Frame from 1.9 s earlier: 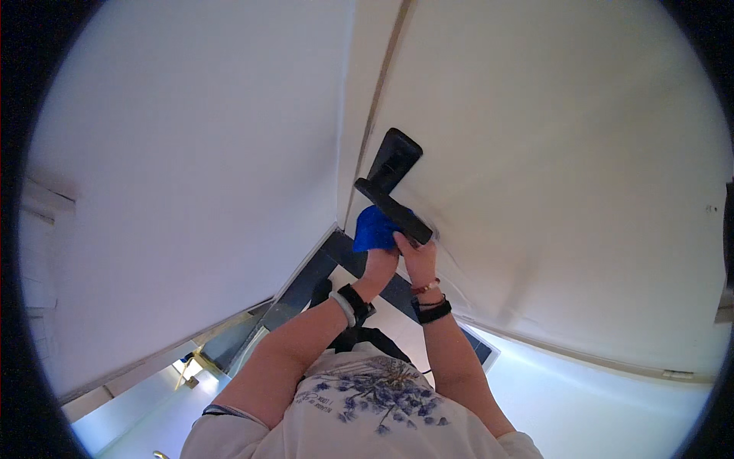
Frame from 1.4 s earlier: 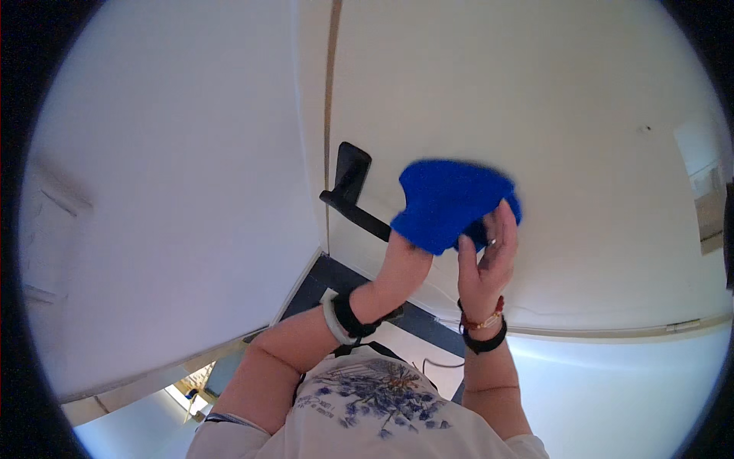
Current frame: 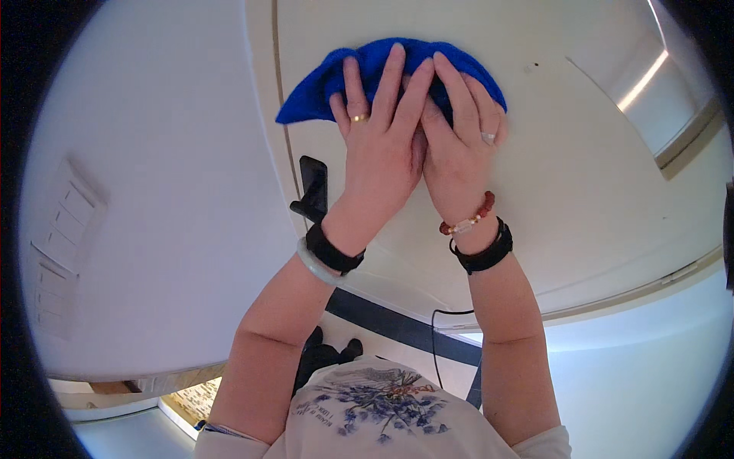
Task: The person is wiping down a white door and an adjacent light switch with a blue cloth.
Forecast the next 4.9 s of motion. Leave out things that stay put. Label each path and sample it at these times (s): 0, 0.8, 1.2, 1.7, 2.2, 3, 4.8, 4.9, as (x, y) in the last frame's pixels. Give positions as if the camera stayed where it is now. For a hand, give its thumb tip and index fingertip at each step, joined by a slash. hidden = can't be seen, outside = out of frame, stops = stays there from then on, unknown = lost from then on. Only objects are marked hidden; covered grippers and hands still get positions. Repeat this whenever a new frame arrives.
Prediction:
blue cloth: (392, 78) (402, 187) (475, 95) (425, 199) (525, 94) (439, 90) (553, 175) (567, 172)
left hand: (410, 119)/(422, 64) (400, 210)/(396, 176) (480, 138)/(504, 101) (430, 228)/(442, 203) (539, 140)/(575, 103) (449, 121)/(458, 80) (566, 209)/(586, 188) (581, 206)/(600, 184)
right hand: (424, 125)/(420, 92) (416, 222)/(408, 193) (505, 155)/(505, 115) (441, 233)/(439, 210) (546, 151)/(564, 116) (448, 135)/(462, 99) (553, 213)/(573, 191) (568, 210)/(589, 189)

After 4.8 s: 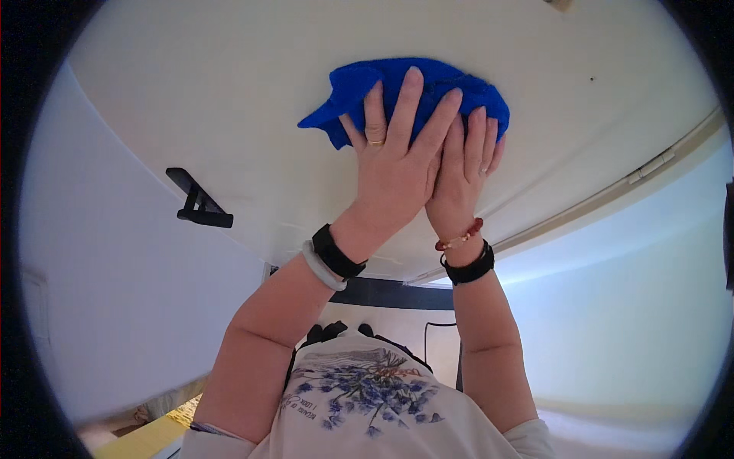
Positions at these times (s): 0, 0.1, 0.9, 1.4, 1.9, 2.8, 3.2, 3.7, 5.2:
blue cloth: (411, 101) (427, 90) (500, 112) (493, 155) (579, 126) (522, 197) (528, 187) (488, 215) (438, 205)
left hand: (445, 137)/(459, 101) (464, 126)/(477, 89) (523, 155)/(550, 123) (509, 196)/(534, 169) (582, 179)/(618, 161) (525, 230)/(549, 214) (531, 223)/(557, 207) (489, 244)/(511, 229) (444, 227)/(456, 211)
right hand: (434, 146)/(447, 111) (452, 137)/(468, 102) (512, 154)/(535, 129) (499, 191)/(521, 172) (592, 167)/(612, 148) (524, 223)/(546, 206) (528, 214)/(553, 200) (490, 240)/(506, 224) (448, 227)/(456, 212)

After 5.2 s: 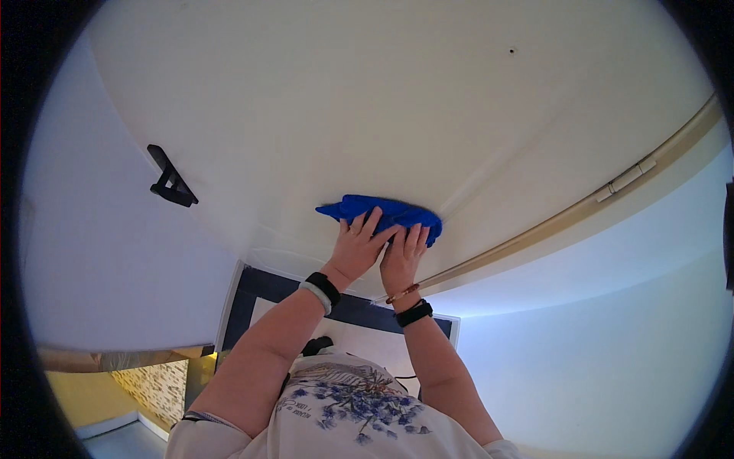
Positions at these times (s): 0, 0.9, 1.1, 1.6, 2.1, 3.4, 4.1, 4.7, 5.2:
blue cloth: (383, 217) (350, 123) (347, 143) (337, 184) (320, 203) (291, 175) (256, 144) (253, 127) (260, 170)
left hand: (386, 240)/(400, 225) (370, 158)/(373, 121) (363, 174)/(361, 142) (348, 207)/(346, 185) (328, 227)/(321, 202) (305, 196)/(300, 174) (270, 169)/(257, 136) (271, 151)/(261, 122) (274, 189)/(264, 168)
right hand: (393, 241)/(402, 226) (366, 161)/(375, 125) (359, 177)/(363, 147) (347, 211)/(347, 189) (333, 230)/(324, 206) (303, 201)/(299, 180) (276, 175)/(266, 147) (265, 157)/(257, 132) (273, 199)/(264, 179)

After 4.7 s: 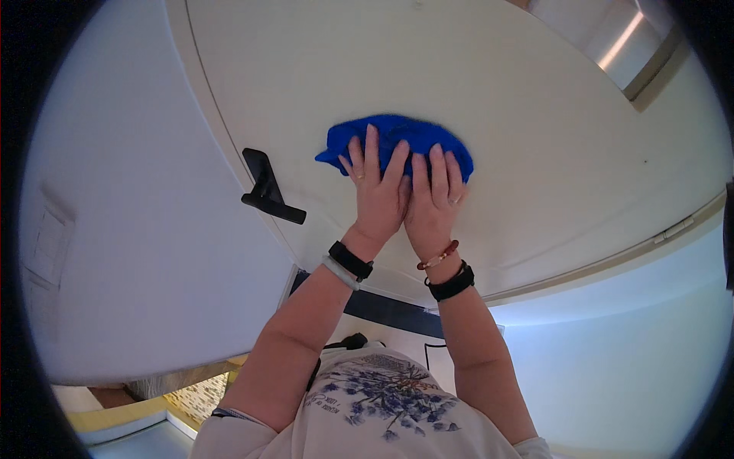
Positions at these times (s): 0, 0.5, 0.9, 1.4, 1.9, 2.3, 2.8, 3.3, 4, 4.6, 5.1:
blue cloth: (398, 146) (373, 187) (362, 196) (337, 107) (321, 164) (330, 197) (342, 220) (345, 184) (316, 215) (341, 206) (338, 218)
left hand: (410, 173)/(411, 143) (385, 207)/(379, 185) (372, 216)/(363, 191) (348, 130)/(342, 92) (334, 172)/(300, 156) (351, 207)/(325, 190) (348, 230)/(318, 217) (352, 201)/(334, 172) (324, 225)/(307, 217) (352, 219)/(324, 198) (352, 228)/(328, 210)
right hand: (412, 180)/(416, 155) (388, 218)/(384, 198) (376, 227)/(370, 203) (365, 156)/(355, 120) (339, 198)/(321, 173) (340, 226)/(322, 206) (352, 250)/(340, 232) (372, 219)/(362, 197) (332, 244)/(322, 226) (358, 240)/(354, 216) (359, 248)/(352, 230)

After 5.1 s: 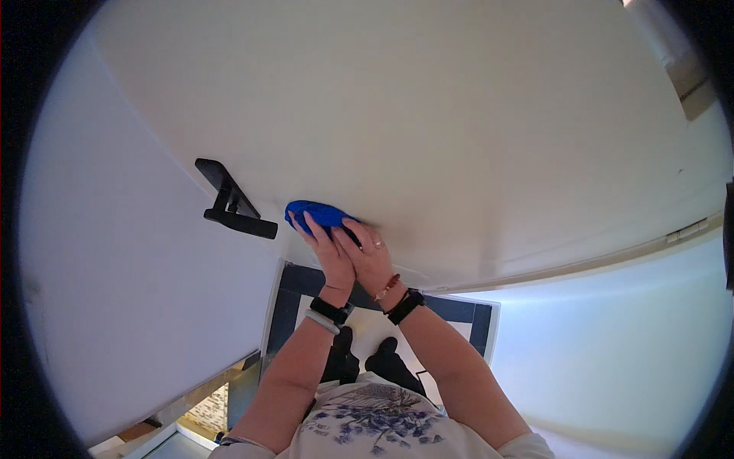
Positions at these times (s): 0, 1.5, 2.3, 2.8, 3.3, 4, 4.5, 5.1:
blue cloth: (321, 217) (387, 235) (457, 206) (425, 238) (427, 250) (464, 252) (502, 249) (491, 258)
left hand: (338, 227)/(308, 209) (389, 247)/(397, 239) (438, 229)/(450, 208) (416, 253)/(433, 245) (421, 264)/(436, 255) (453, 265)/(471, 259) (491, 265)/(508, 256) (485, 273)/(499, 264)
right hand: (348, 248)/(339, 229) (410, 252)/(415, 241) (457, 243)/(482, 221) (431, 261)/(444, 242) (430, 266)/(446, 253) (463, 263)/(482, 255) (499, 265)/(516, 256) (484, 269)/(507, 263)

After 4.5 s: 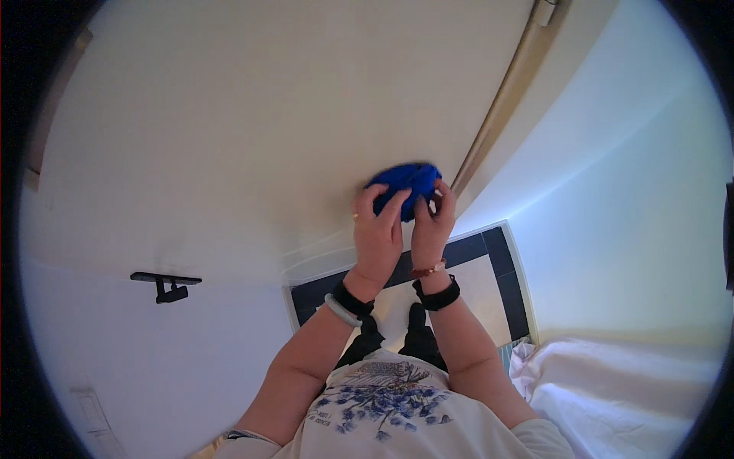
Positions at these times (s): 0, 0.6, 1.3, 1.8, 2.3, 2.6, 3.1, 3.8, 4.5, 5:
blue cloth: (405, 187) (411, 199) (425, 170) (420, 202) (481, 155) (469, 173) (459, 199) (470, 184) (452, 193) (445, 185)
left hand: (396, 213)/(406, 193) (410, 220)/(417, 203) (419, 202)/(428, 182) (426, 224)/(434, 208) (471, 184)/(487, 155) (462, 194)/(475, 177) (455, 223)/(466, 202) (462, 210)/(467, 187) (450, 216)/(451, 194) (449, 207)/(448, 195)
right hand: (420, 203)/(434, 183) (416, 214)/(439, 193) (433, 196)/(457, 165) (431, 222)/(443, 206) (491, 190)/(517, 157) (476, 197)/(492, 170) (463, 218)/(477, 197) (476, 194)/(496, 170) (465, 197)/(484, 177) (462, 192)/(483, 173)

